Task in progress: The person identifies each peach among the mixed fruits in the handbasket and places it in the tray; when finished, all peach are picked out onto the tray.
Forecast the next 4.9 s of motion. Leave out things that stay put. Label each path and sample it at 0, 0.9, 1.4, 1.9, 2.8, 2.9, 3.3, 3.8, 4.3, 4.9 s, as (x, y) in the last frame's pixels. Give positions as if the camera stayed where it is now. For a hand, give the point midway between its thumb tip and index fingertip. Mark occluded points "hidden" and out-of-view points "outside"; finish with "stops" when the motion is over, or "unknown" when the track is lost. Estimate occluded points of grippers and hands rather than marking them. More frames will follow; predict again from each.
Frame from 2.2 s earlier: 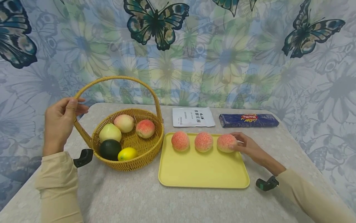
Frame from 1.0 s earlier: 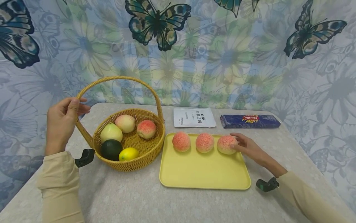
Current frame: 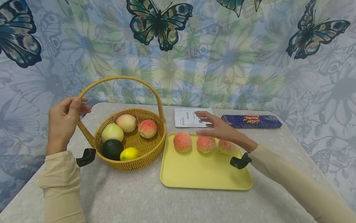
red-pink peach: (147, 129) (147, 129) (147, 129) (147, 129) (146, 128) (146, 128) (147, 131) (144, 133) (144, 133) (139, 133)
right hand: (192, 122) (161, 123) (142, 121) (133, 121) (134, 122) (136, 123) (138, 126) (135, 130) (138, 132) (132, 132)

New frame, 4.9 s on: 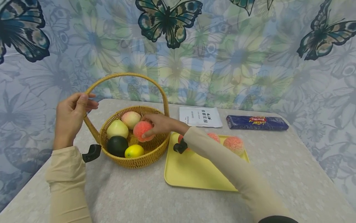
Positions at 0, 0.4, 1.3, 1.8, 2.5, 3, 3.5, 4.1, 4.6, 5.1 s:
red-pink peach: (144, 131) (146, 132) (159, 131) (171, 134) (180, 145) (185, 152) (187, 159) (186, 163) stops
right hand: (138, 130) (139, 129) (155, 127) (166, 131) (175, 143) (180, 152) (182, 159) (181, 161) (181, 163) (181, 164)

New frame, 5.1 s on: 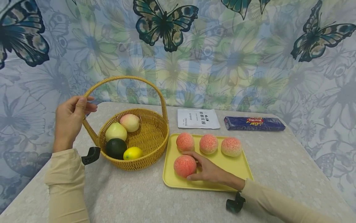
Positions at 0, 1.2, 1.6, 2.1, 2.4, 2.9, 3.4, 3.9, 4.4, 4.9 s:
right hand: (180, 165) (176, 162) (173, 160) (168, 152) (163, 146) (153, 135) (143, 129) (137, 122) (131, 118) (129, 116)

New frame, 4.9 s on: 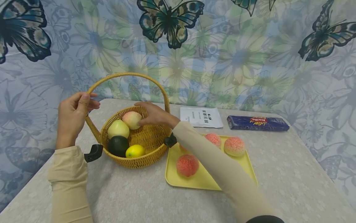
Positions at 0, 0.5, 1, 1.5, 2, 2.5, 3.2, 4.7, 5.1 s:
pale yellow and pink peach: (132, 120) (132, 120) (132, 120) (134, 122) (138, 126) (139, 129) (140, 129) (145, 125) (153, 126)
right hand: (132, 114) (130, 114) (126, 119) (127, 120) (134, 122) (133, 126) (133, 126) (138, 121) (146, 123)

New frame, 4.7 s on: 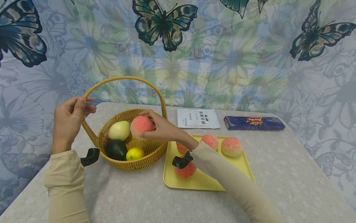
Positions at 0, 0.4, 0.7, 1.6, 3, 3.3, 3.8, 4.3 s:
pale yellow and pink peach: (142, 128) (150, 128) (156, 130) (170, 137) (196, 147) (204, 148) (213, 152) (213, 160)
right hand: (135, 124) (144, 126) (151, 127) (165, 134) (191, 144) (199, 146) (209, 149) (208, 156)

